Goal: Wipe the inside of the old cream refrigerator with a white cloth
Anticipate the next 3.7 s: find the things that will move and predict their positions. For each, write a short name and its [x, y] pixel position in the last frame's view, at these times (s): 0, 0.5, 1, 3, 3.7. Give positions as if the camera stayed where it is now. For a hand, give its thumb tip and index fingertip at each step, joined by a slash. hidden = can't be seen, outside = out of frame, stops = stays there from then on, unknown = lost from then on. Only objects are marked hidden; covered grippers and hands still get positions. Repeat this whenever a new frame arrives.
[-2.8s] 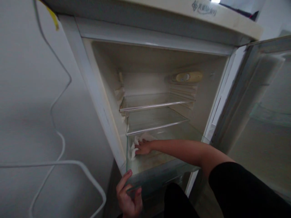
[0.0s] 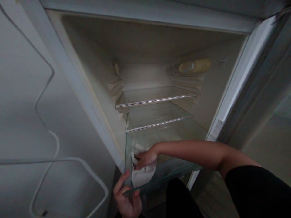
white cloth: [143, 168] [158, 165] hidden [143, 159] [170, 144]
clear green plastic drawer: [168, 154] [168, 153] [171, 152] [159, 125] [159, 125]
left hand: [136, 192]/[134, 195] [136, 190]/[133, 191] [135, 189]/[132, 185] unknown
right hand: [136, 173]/[134, 169] [149, 169]/[149, 169] unknown

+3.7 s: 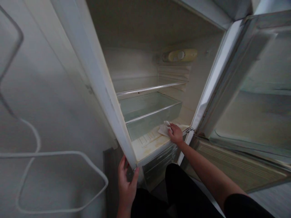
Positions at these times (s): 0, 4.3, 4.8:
white cloth: [165, 129] [144, 152] [154, 145]
right hand: [169, 130]/[167, 126] [141, 154]/[140, 142] [152, 149]/[150, 138]

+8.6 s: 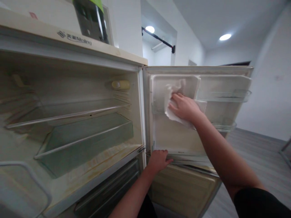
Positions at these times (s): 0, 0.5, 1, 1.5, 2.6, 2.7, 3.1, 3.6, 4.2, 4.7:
white cloth: [178, 104] [166, 112] [165, 109] [168, 109] [169, 108] [172, 108] [168, 110] [165, 109] [165, 112] [175, 112]
right hand: [168, 100]/[172, 104] [152, 117]/[157, 111] [160, 119]/[163, 110] [167, 120]/[168, 111] [171, 114]/[172, 107] [172, 114]/[175, 108] [159, 125]/[158, 115] [164, 111]/[160, 107] [165, 112]/[160, 106] [177, 113]/[175, 107]

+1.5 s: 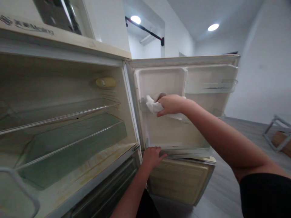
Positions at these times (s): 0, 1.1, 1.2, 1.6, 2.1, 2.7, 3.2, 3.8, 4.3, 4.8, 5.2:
white cloth: [157, 106] [159, 104] [162, 104] [157, 107] [154, 105] [154, 109] [164, 108] [150, 108] [148, 73] [143, 88] [143, 85]
right hand: [157, 117]/[158, 108] [160, 110]/[162, 103] [162, 110]/[164, 104] [149, 123]/[147, 112] [153, 108]/[149, 104] [154, 109]/[148, 103] [166, 109]/[164, 103] [142, 108]/[140, 104] [145, 81]/[136, 60] [153, 97]/[145, 84] [152, 95]/[149, 84]

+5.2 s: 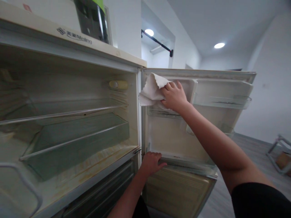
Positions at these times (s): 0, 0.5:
white cloth: [155, 90] [164, 92]
right hand: [162, 100]/[160, 90] [168, 101]/[173, 90]

